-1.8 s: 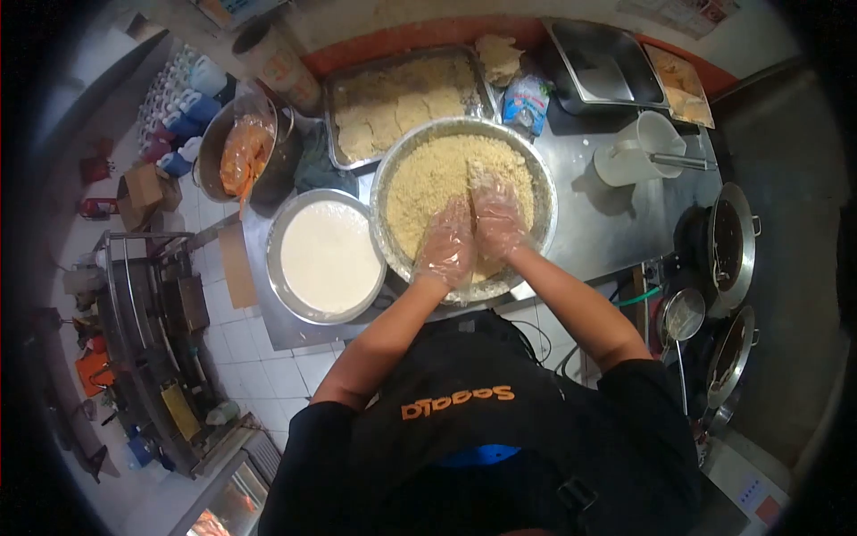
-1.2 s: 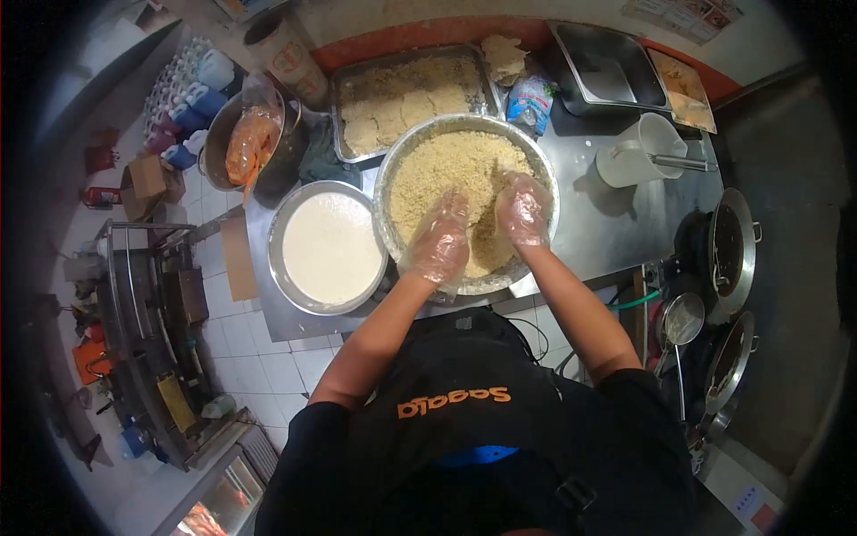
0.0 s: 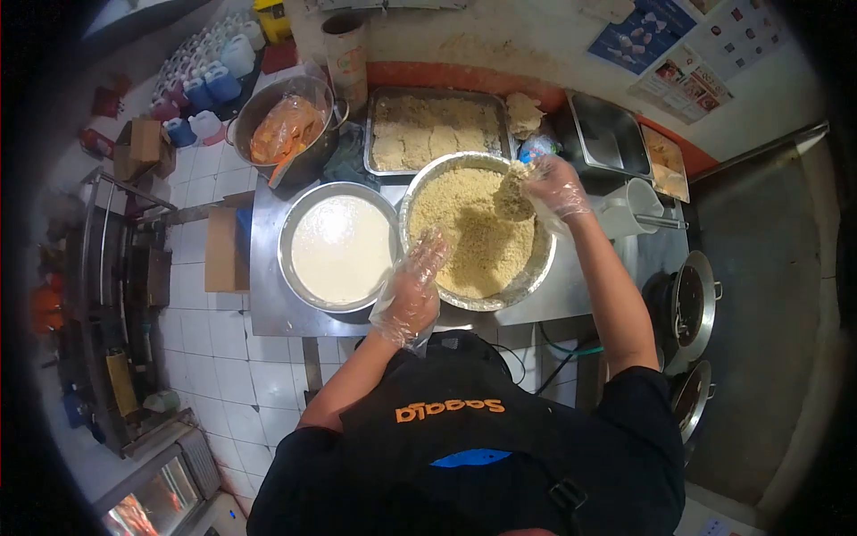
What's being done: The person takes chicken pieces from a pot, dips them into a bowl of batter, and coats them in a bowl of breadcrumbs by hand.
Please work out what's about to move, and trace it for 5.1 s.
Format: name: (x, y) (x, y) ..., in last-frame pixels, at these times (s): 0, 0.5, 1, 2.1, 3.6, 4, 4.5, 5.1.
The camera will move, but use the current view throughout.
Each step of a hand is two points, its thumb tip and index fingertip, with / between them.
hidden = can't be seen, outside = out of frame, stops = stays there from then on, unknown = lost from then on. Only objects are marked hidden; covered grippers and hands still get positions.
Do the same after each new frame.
breaded chicken piece: (513, 198) (487, 101) (491, 141) stops
chicken piece: hidden hidden hidden hidden (280, 109) (296, 179) (323, 258) (331, 260)
left hand: (422, 281)/(449, 247) (368, 310)/(380, 264) (333, 318)/(333, 261) (296, 127)/(296, 121) (277, 113)/(276, 106) (286, 185)/(294, 169) (316, 257)/(318, 244) (323, 273)/(324, 255)
right hand: (527, 185)/(533, 170) (492, 107)/(496, 92) (498, 157)/(504, 152) (539, 260)/(539, 234) (514, 308)/(521, 286) (375, 248)/(382, 216) (324, 259)/(329, 240) (350, 255)/(351, 243)

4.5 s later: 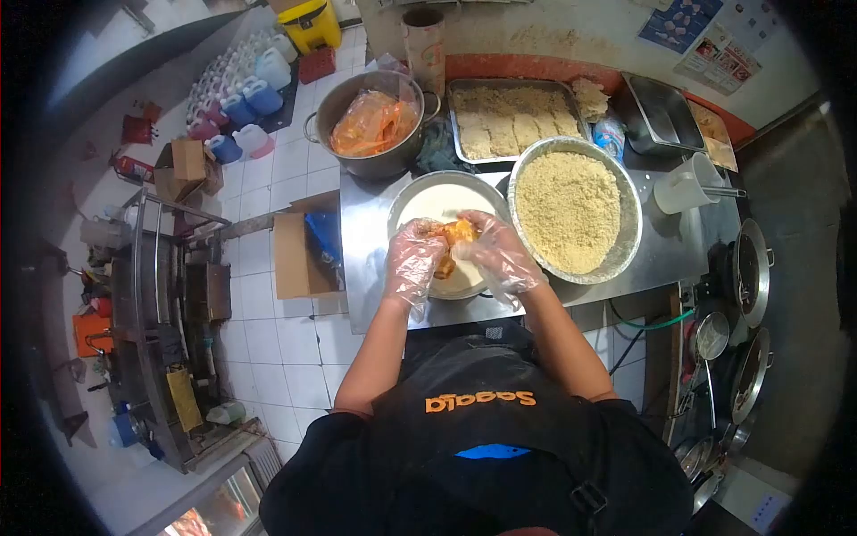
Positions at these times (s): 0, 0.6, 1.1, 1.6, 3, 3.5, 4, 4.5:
chicken piece: (454, 241) (463, 242) (465, 249) (466, 243) (439, 240) (454, 236) (431, 187) (444, 213)
left hand: (445, 241)/(443, 229) (459, 256)/(454, 238) (460, 251)/(459, 243) (455, 235)/(460, 239) (313, 277)/(311, 271) (306, 286)/(303, 277) (312, 277)/(310, 269) (317, 278)/(316, 271)
right hand: (460, 241)/(459, 223) (484, 235)/(477, 226) (478, 248)/(472, 242) (480, 239)/(473, 230) (439, 228)/(454, 220) (441, 225)/(449, 221) (451, 170)/(447, 160) (448, 206)/(453, 193)

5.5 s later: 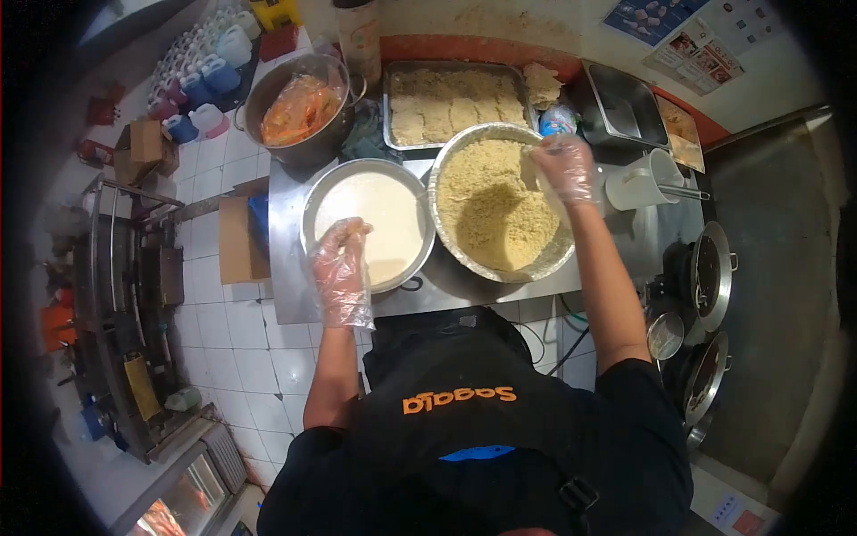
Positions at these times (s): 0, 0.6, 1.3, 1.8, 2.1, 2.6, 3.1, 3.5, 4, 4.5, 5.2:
chicken piece: (530, 169) (484, 202) hidden hidden hidden hidden hidden (501, 216) (543, 201) hidden hidden
left hand: (358, 235)/(358, 225) (501, 228)/(499, 229) (481, 236)/(479, 235) (474, 239)/(474, 213) (498, 222)/(497, 192) (486, 223)/(483, 190) (475, 230)/(476, 202) (469, 222)/(475, 179) (475, 235)/(474, 192) (467, 233)/(473, 239) (486, 254)/(488, 243)
right hand: (531, 152)/(539, 150) (515, 225)/(526, 215) (503, 235)/(502, 239) (522, 216)/(511, 212) (518, 201)/(511, 191) (508, 222)/(507, 191) (501, 215)/(503, 183) (490, 215)/(508, 208) (535, 194)/(548, 194) (498, 241)/(496, 239) (527, 217)/(520, 218)

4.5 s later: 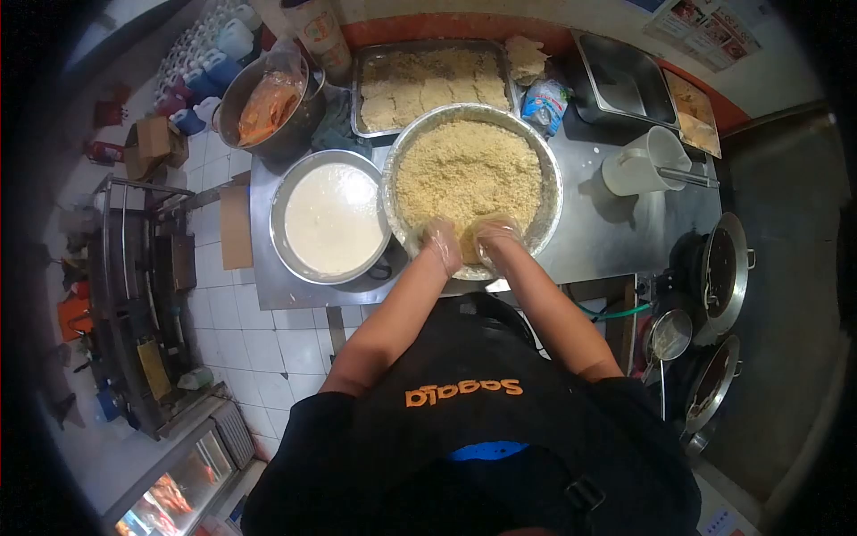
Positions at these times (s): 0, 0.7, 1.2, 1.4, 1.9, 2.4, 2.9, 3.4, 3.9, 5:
chicken piece: hidden hidden hidden hidden hidden hidden (485, 208) (485, 156) (392, 59) (376, 70)
left hand: (442, 220)/(452, 226) (457, 243)/(461, 231) (427, 204)/(427, 197) (464, 235)/(471, 208) (454, 241)/(457, 223) (439, 236)/(455, 197) (425, 239)/(442, 196) (416, 243)/(434, 199) (372, 285)/(373, 244) (272, 126)/(277, 118)
right hand: (475, 229)/(474, 226) (493, 205)/(487, 205) (501, 191)/(498, 180) (474, 222)/(475, 201) (485, 238)/(483, 222) (475, 205)/(479, 206) (479, 208)/(495, 194) (498, 159)/(509, 135) (407, 51)/(407, 36) (427, 105)/(426, 88)

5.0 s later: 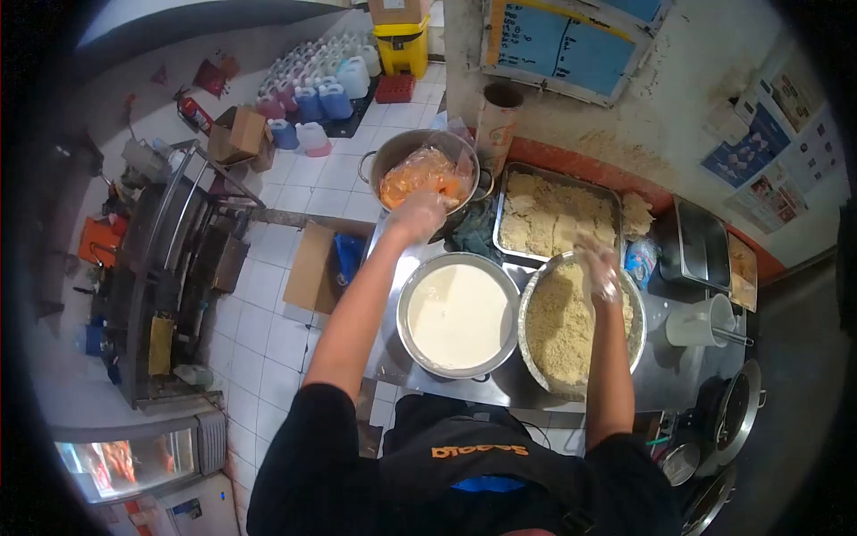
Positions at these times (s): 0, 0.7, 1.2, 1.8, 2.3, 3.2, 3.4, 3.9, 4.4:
long chicken piece: hidden hidden hidden (416, 166) (433, 176) (467, 312) (460, 293) (451, 309) (462, 308)
left hand: (439, 210)/(440, 203) (450, 173)/(433, 166) (438, 165)/(426, 171) (435, 178)/(419, 181) (430, 191)/(428, 184) (441, 313)/(444, 305) (400, 310)/(396, 299) (346, 327)/(342, 314) (340, 320)/(335, 307)
right hand: (580, 252)/(580, 235) (613, 378)/(617, 356) (614, 387)/(616, 370) (613, 388)/(615, 368) (594, 369)/(594, 350) (496, 316)/(496, 303) (469, 292)/(472, 286) (443, 332)/(452, 328) (457, 303)/(470, 299)

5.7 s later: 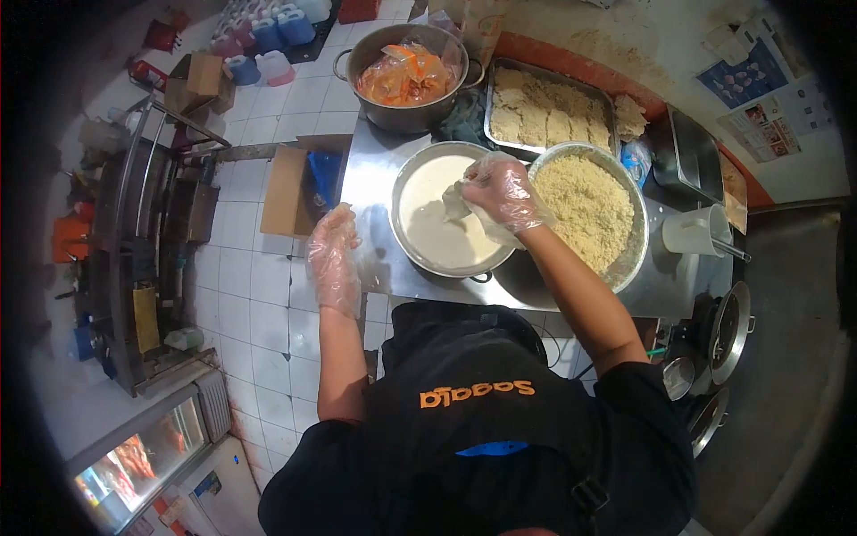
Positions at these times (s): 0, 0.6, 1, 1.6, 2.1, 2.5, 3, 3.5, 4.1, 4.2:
long chicken piece: (458, 201) (538, 182) (622, 211) (584, 218) (584, 218) hidden hidden hidden (587, 196) (583, 210)
left hand: (350, 221)/(344, 208) (402, 209)/(397, 195) (460, 210)/(457, 195) (569, 233)/(573, 238) (565, 235)/(569, 238) (558, 234)/(554, 221) (578, 234)/(589, 209) (568, 240)/(582, 211) (569, 198)/(572, 193) (566, 207)/(570, 204)
right hand: (460, 189)/(472, 180) (565, 177)/(569, 174) (625, 198)/(629, 200) (589, 246)/(593, 251) (597, 240)/(590, 239) (610, 240)/(602, 235) (573, 220)/(576, 212) (572, 239)/(586, 222) (598, 205)/(592, 192) (595, 219)/(590, 205)

